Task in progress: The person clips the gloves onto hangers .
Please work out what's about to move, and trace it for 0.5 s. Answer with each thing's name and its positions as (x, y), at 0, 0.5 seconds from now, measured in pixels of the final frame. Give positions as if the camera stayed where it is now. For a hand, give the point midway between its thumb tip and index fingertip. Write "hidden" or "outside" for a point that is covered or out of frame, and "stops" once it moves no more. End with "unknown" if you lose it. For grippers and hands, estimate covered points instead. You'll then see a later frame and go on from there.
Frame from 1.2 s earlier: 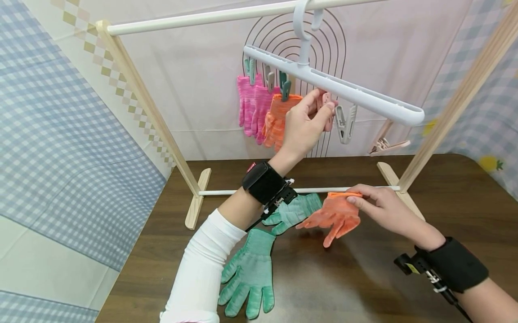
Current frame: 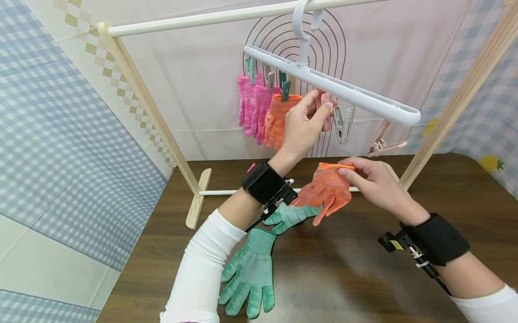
right hand: (339, 171) (339, 160)

